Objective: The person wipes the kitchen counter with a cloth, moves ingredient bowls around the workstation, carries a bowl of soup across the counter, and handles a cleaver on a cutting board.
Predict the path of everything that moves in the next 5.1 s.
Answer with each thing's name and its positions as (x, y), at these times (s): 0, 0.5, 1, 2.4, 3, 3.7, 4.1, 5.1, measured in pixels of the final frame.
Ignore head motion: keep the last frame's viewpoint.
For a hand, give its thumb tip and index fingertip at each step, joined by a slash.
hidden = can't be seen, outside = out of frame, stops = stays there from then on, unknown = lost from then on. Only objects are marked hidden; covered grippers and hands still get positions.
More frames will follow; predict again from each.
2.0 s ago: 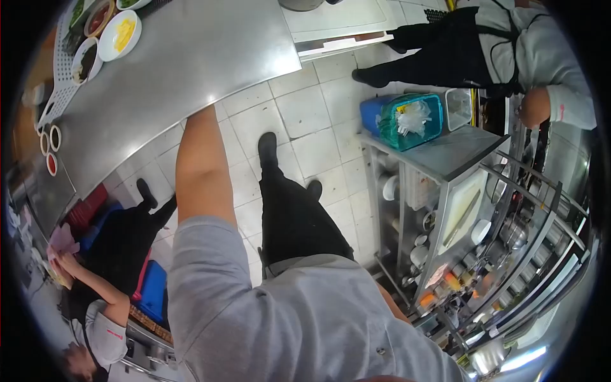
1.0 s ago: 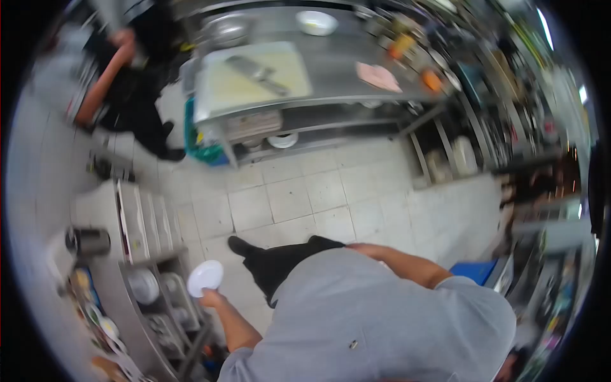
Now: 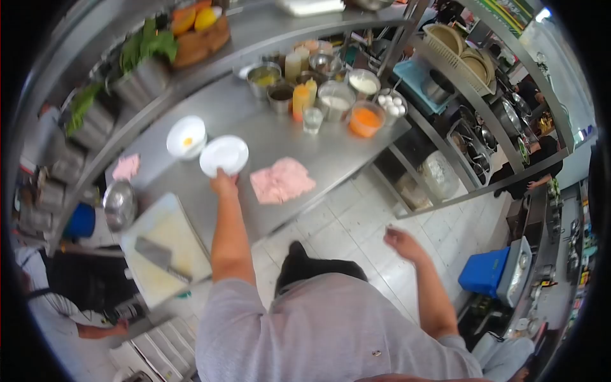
white paper napkin: hidden outside outside (221, 157) (220, 161) hidden hidden hidden
white bowl with egg yolk: (186, 138) (186, 138) (186, 138) (186, 138) (187, 139) (216, 143) (224, 146) (221, 151)
left hand: (218, 166)/(216, 166) (212, 196)/(218, 199) (276, 325)/(282, 327) (333, 314)/(335, 314) (328, 301)/(330, 301) (256, 321)/(260, 321) (225, 303)/(226, 300) (246, 307)/(244, 305)
right hand: (384, 239)/(388, 229) outside outside (233, 168)/(227, 165) (205, 147)/(200, 138) (232, 153)/(229, 143) (238, 162)/(241, 152) (232, 160)/(239, 160)

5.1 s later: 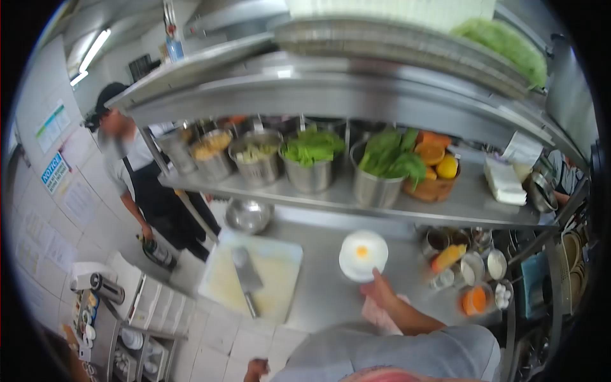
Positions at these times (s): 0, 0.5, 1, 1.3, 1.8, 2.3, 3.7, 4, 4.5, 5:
small white plate: (362, 262) (349, 237) (347, 230) stops
white bowl with egg yolk: (364, 251) (352, 229) (347, 220) stops
pink cleaning cloth: (381, 312) (381, 312) (395, 308) (390, 313) (342, 339) (391, 120) (317, 311) (326, 309) (458, 320) (406, 323)
left hand: (269, 362)/(268, 359) (273, 346)/(273, 345) (280, 380)/(279, 379) outside (303, 381)/(302, 381) outside (316, 316)/(311, 303) (343, 313)/(338, 297) (464, 333)/(470, 323) (413, 332)/(417, 319)
right hand: (371, 269)/(373, 271) (357, 241)/(362, 245) (365, 308)/(366, 298) (386, 326)/(386, 311) (347, 338)/(340, 331) (346, 120)/(361, 102) (359, 350)/(359, 349) outside outside outside

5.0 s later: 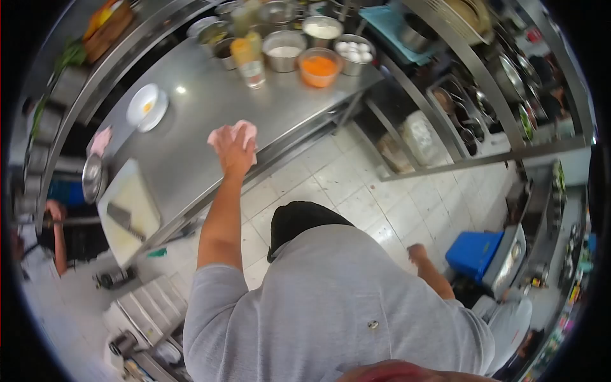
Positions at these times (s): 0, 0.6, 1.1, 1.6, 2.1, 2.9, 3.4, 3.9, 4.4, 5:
pink cleaning cloth: (234, 138) (168, 208) (351, 115) (378, 110) (303, 89) (274, 100) (231, 119) (233, 117) (246, 113) (255, 105)
steel container of white powder: (284, 51) (284, 51) (284, 51) (284, 48) (283, 50) (242, 127) (216, 138) (223, 139) (222, 126) (213, 121)
left hand: (251, 141)/(243, 126) (179, 202)/(170, 195) (281, 100)/(282, 99) (282, 50)/(271, 55) (280, 54)/(277, 56) (220, 129)/(220, 132) (202, 146)/(205, 150) (203, 121)/(199, 125) (207, 138)/(206, 142) (202, 141)/(204, 146)
right hand: (405, 249)/(404, 251) (285, 179)/(287, 173) (367, 109)/(347, 101) (389, 103)/(377, 102) (314, 96)/(309, 79) (262, 86)/(255, 87) (227, 121)/(229, 117) (223, 113)/(228, 115) (240, 108)/(245, 111) (249, 96)/(246, 97)

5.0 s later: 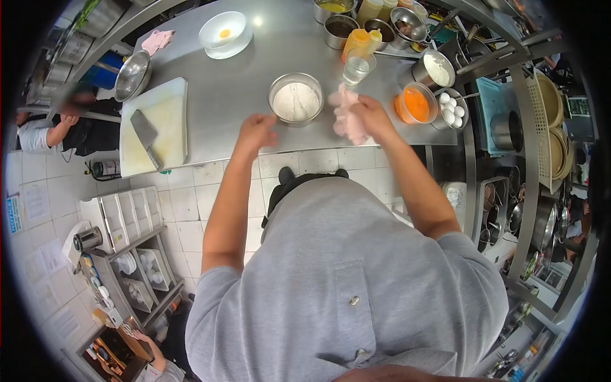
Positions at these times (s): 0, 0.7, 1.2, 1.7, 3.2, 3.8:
pink cleaning cloth: (348, 116) (331, 106) (340, 81) (355, 118) (418, 200) (452, 176)
steel container of white powder: (296, 99) (300, 100) (301, 91) (289, 92) (431, 60) (406, 64)
left hand: (275, 114)/(272, 117) (277, 82)/(277, 82) (281, 81)/(276, 83) (275, 106)/(272, 112) (416, 68)/(413, 64) (400, 70)/(391, 65)
right hand: (349, 105)/(343, 100) (328, 95)/(331, 97) (343, 73)/(340, 67) (363, 103)/(357, 99) (420, 206)/(419, 200) (455, 173)/(452, 166)

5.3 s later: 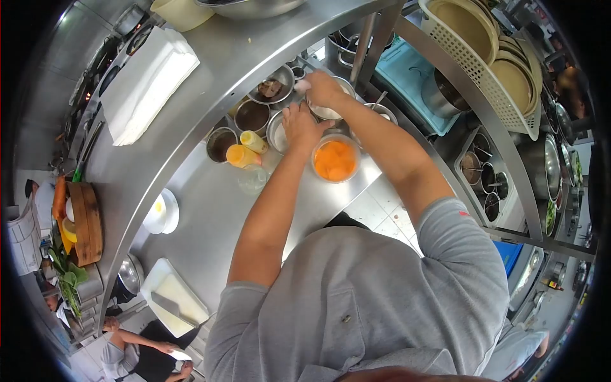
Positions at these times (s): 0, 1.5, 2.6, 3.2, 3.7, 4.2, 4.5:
pink cleaning cloth: (303, 87) (353, 114) (291, 223) (258, 235) (288, 240) (201, 275) (222, 300)
left hand: (330, 123)/(309, 106) (330, 127)/(315, 116) (292, 281)/(287, 278) (292, 328)/(292, 326) (250, 340)/(252, 338) (273, 335)/(276, 334) (272, 342)/(275, 340)
right hand: (312, 91)/(310, 82) (348, 120)/(343, 111) (299, 222)/(294, 204) (253, 253)/(244, 247) (279, 249)/(273, 240) (205, 287)/(196, 282) (229, 313)/(219, 312)

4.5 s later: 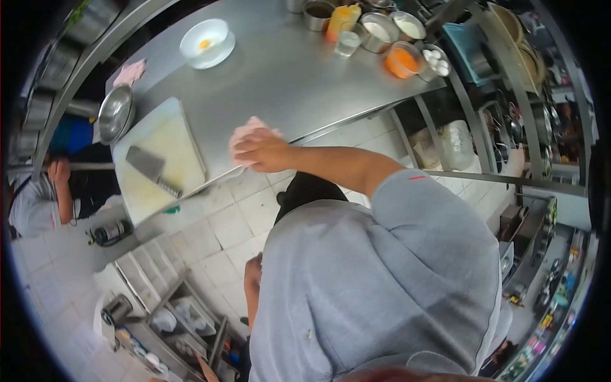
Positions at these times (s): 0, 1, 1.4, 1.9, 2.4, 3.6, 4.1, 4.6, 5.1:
pink cleaning cloth: (253, 141) (408, 98) (429, 96) (367, 98) (302, 125) (230, 139) (232, 135) stops
left hand: (263, 253)/(264, 255) (278, 203)/(276, 207) (315, 195)/(313, 199) (318, 214)/(315, 217) (299, 245)/(304, 247) (301, 276)/(305, 276) (271, 263)/(275, 265) (243, 253)/(247, 255) (244, 260)/(247, 262)
right hand: (252, 166)/(238, 161) (403, 106)/(396, 98) (431, 86)/(427, 85) (375, 104)/(359, 89) (313, 140)/(289, 139) (230, 154)/(217, 143) stops

